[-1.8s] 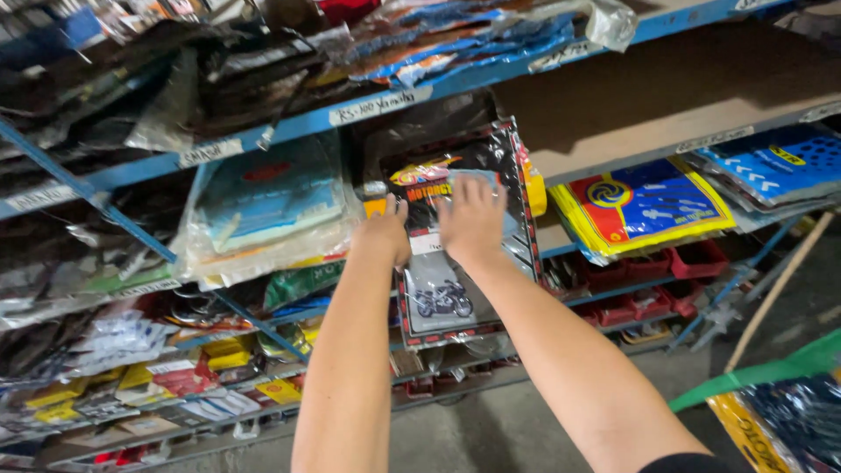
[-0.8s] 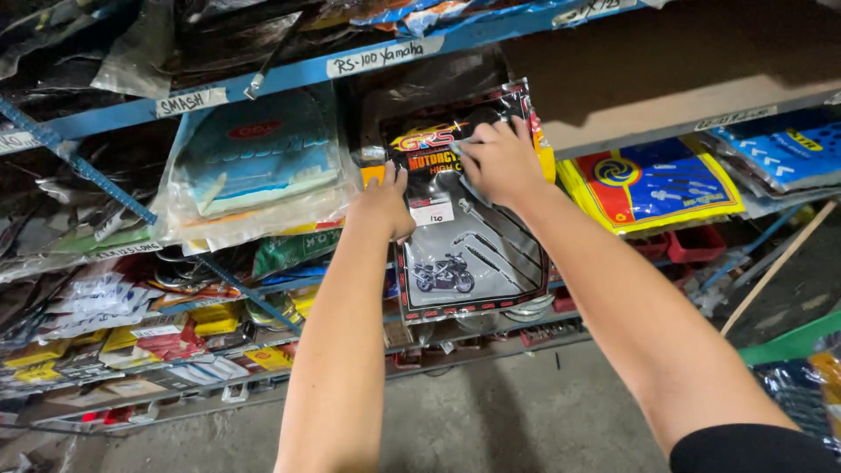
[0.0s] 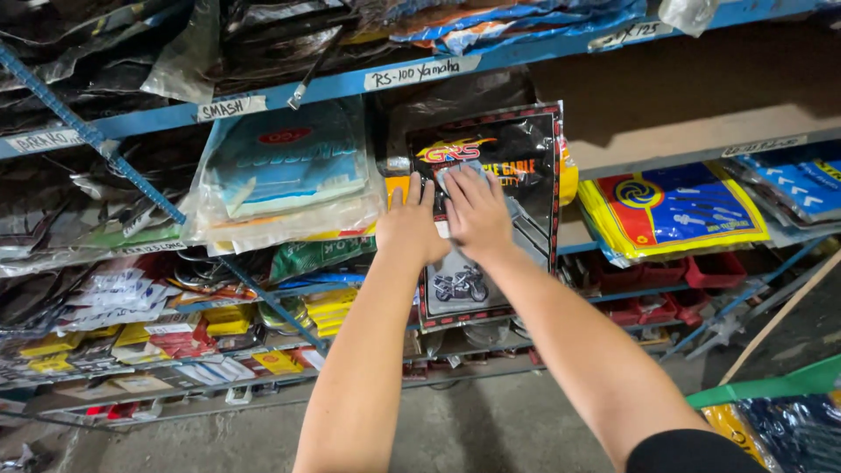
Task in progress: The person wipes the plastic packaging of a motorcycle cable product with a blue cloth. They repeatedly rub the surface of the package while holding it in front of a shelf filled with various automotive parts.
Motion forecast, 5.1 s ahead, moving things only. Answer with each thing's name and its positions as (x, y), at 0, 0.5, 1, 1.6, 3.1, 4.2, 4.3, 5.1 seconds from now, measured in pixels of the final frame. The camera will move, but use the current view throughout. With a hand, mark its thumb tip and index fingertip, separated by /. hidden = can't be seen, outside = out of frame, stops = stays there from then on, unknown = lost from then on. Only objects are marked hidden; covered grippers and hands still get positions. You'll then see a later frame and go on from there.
black GRS motorcycle cable package: (484, 217) (485, 219) (493, 221) (489, 224) (493, 229) (504, 249) (506, 270) (480, 321)
blue cloth: (460, 176) (466, 183) (495, 182) (502, 189) (467, 193) (470, 197) (461, 219) (531, 278)
left hand: (437, 241)/(427, 184) (452, 242)/(428, 187) (459, 245)/(435, 189) (459, 249)/(439, 197) (448, 259)/(431, 208) (454, 263)/(451, 253) (455, 274)/(458, 265) (435, 337)/(433, 309)
right hand: (448, 196)/(446, 172) (457, 197)/(453, 177) (478, 193)/(479, 176) (482, 203)/(479, 183) (449, 219)/(440, 188) (464, 231)/(441, 198) (474, 249)/(446, 218) (518, 307)/(523, 271)

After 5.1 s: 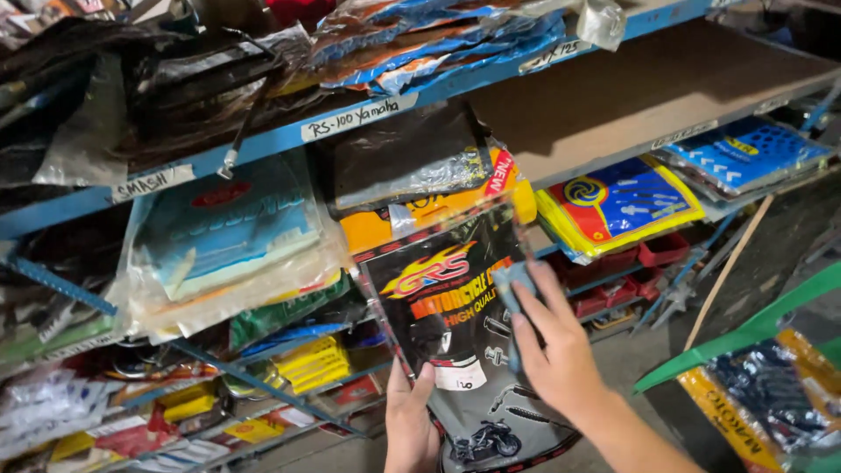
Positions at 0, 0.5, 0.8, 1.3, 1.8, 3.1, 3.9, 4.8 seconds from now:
black GRS motorcycle cable package: (470, 344) (496, 339) (471, 343) (477, 322) (484, 327) (471, 322) stops
blue cloth: (515, 296) (467, 353) (471, 320) (434, 338) (453, 312) (434, 330) (446, 326) (468, 329)
left hand: (430, 371)/(421, 342) (434, 365)/(438, 337) (426, 370)/(430, 341) (433, 354)/(435, 325) (437, 357)/(439, 330) (407, 349)/(430, 331) (407, 351)/(425, 333) (422, 357)/(440, 336)
right hand: (509, 327)/(506, 291) (474, 391)/(458, 356) (469, 362)/(455, 328) (444, 374)/(425, 344) (457, 357)/(439, 326) (428, 366)/(424, 318) (438, 377)/(420, 347) (465, 352)/(454, 316)

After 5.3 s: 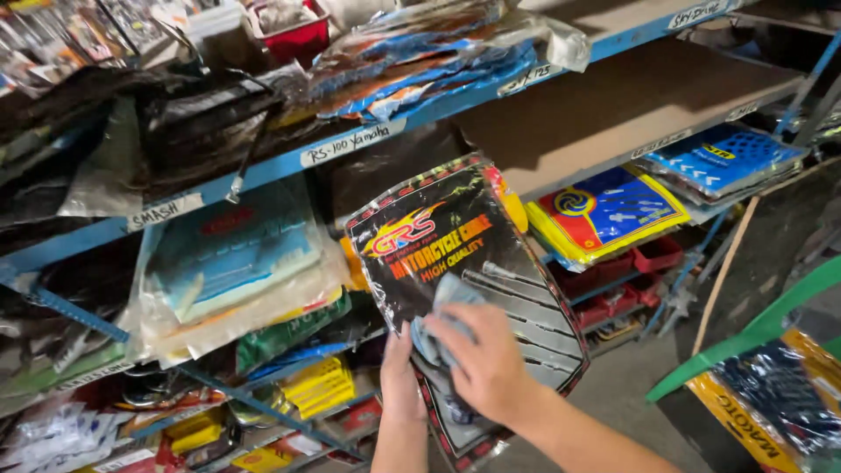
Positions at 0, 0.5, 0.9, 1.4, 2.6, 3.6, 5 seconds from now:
black GRS motorcycle cable package: (463, 305) (442, 306) (443, 308) (441, 319) (457, 335) (446, 337) (436, 336)
blue cloth: (444, 315) (411, 313) (418, 323) (466, 260) (434, 283) (489, 298) (453, 308)
left hand: (407, 334)/(414, 313) (393, 324)/(381, 295) (392, 324)/(379, 299) (395, 324)/(381, 298) (404, 338)/(397, 317) (395, 340)/(400, 327) (389, 339)/(396, 322)
right hand: (455, 357)/(428, 321) (430, 344)/(402, 319) (439, 347)/(412, 322) (467, 292)/(450, 268) (446, 306)/(429, 283) (499, 330)/(478, 305) (466, 345)/(445, 320)

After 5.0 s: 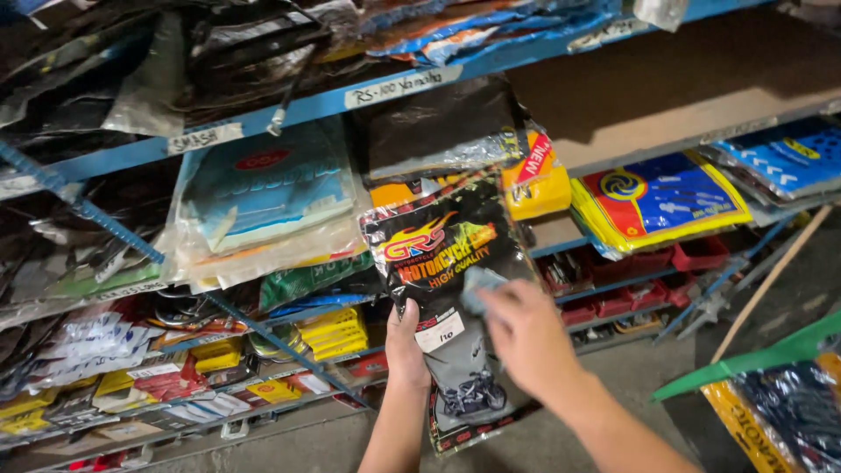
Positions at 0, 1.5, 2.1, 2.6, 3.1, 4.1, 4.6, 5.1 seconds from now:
black GRS motorcycle cable package: (457, 310) (463, 257) (464, 263) (478, 264) (478, 268) (486, 270) (482, 286) (476, 284)
blue cloth: (481, 286) (439, 237) (501, 192) (516, 195) (520, 188) (506, 185) (508, 202) (480, 218)
left hand: (410, 305)/(419, 288) (418, 252)/(408, 229) (419, 260)/(406, 234) (430, 256)/(420, 239) (436, 260)/(421, 240) (454, 318)/(427, 262) (448, 304)/(414, 259) (431, 292)/(413, 254)
right hand: (488, 327)/(471, 298) (450, 253)/(438, 243) (502, 217)/(489, 197) (514, 224)/(504, 199) (513, 216)/(508, 187) (503, 203)/(495, 173) (505, 214)/(493, 200) (480, 238)/(463, 217)

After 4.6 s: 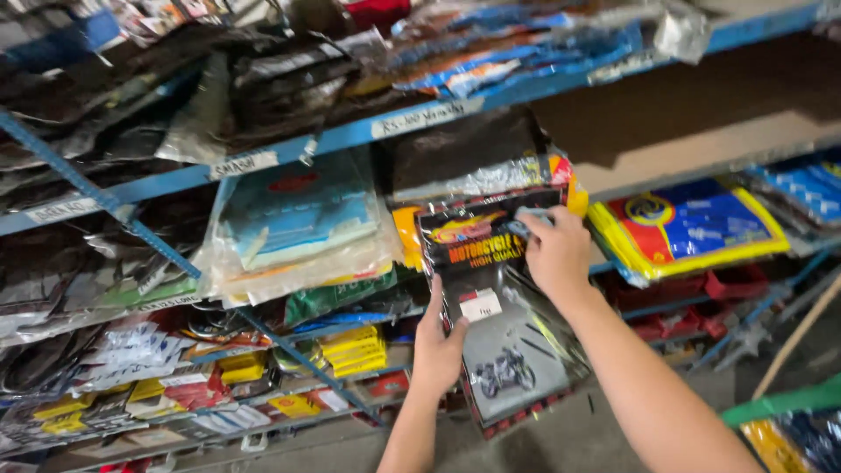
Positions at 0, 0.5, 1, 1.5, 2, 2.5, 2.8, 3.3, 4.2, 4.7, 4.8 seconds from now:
black GRS motorcycle cable package: (499, 305) (493, 302) (489, 308) (482, 283) (523, 279) (635, 293) (650, 289) (560, 242) (503, 247) stops
blue cloth: (528, 222) (499, 237) (512, 274) (545, 303) (568, 388) (642, 354) (638, 291) (577, 271) (513, 225) (495, 239) (477, 249)
left hand: (465, 321)/(433, 276) (448, 309)/(432, 271) (444, 308)/(430, 280) (424, 296)/(413, 266) (452, 279)/(442, 247) (579, 307)/(569, 270) (605, 313)/(598, 262) (503, 270)/(496, 241) (445, 249)/(433, 240) (450, 247)/(435, 241) (451, 246)/(436, 239)
right hand: (524, 233)/(512, 219) (499, 257)/(483, 235) (519, 297)/(508, 277) (550, 318)/(528, 298) (550, 403)/(557, 349) (663, 362)/(656, 340) (634, 327)/(638, 293) (586, 297)/(570, 269) (519, 246)/(503, 235) (509, 253)/(494, 243) (494, 262)/(475, 250)

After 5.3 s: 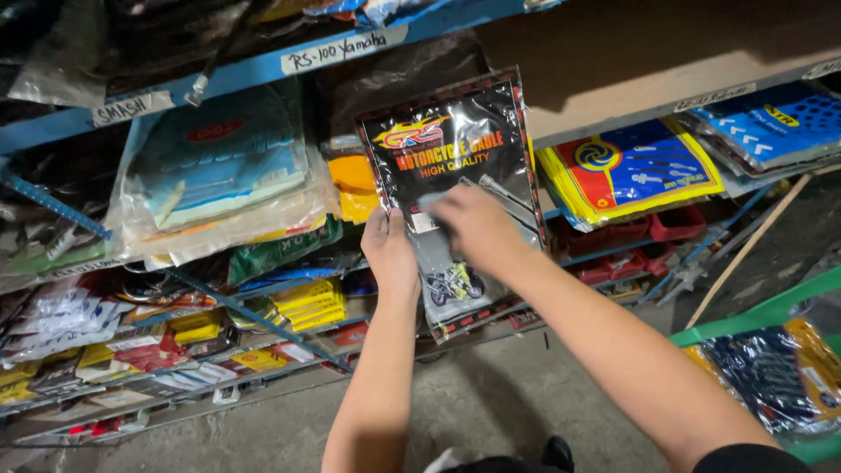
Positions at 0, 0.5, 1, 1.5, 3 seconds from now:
black GRS motorcycle cable package: (457, 204) (457, 203) (458, 210) (452, 208) (402, 139)
blue cloth: (434, 205) (460, 174) (404, 190) (391, 188) hidden
left hand: (398, 205)/(385, 200) (400, 206)/(388, 202) (401, 211)/(381, 193) (387, 210)/(371, 189) (398, 219)/(408, 191)
right hand: (459, 220)/(438, 205) (462, 199)/(449, 184) (423, 201)/(402, 182) (410, 206)/(385, 182) (449, 223)/(429, 186)

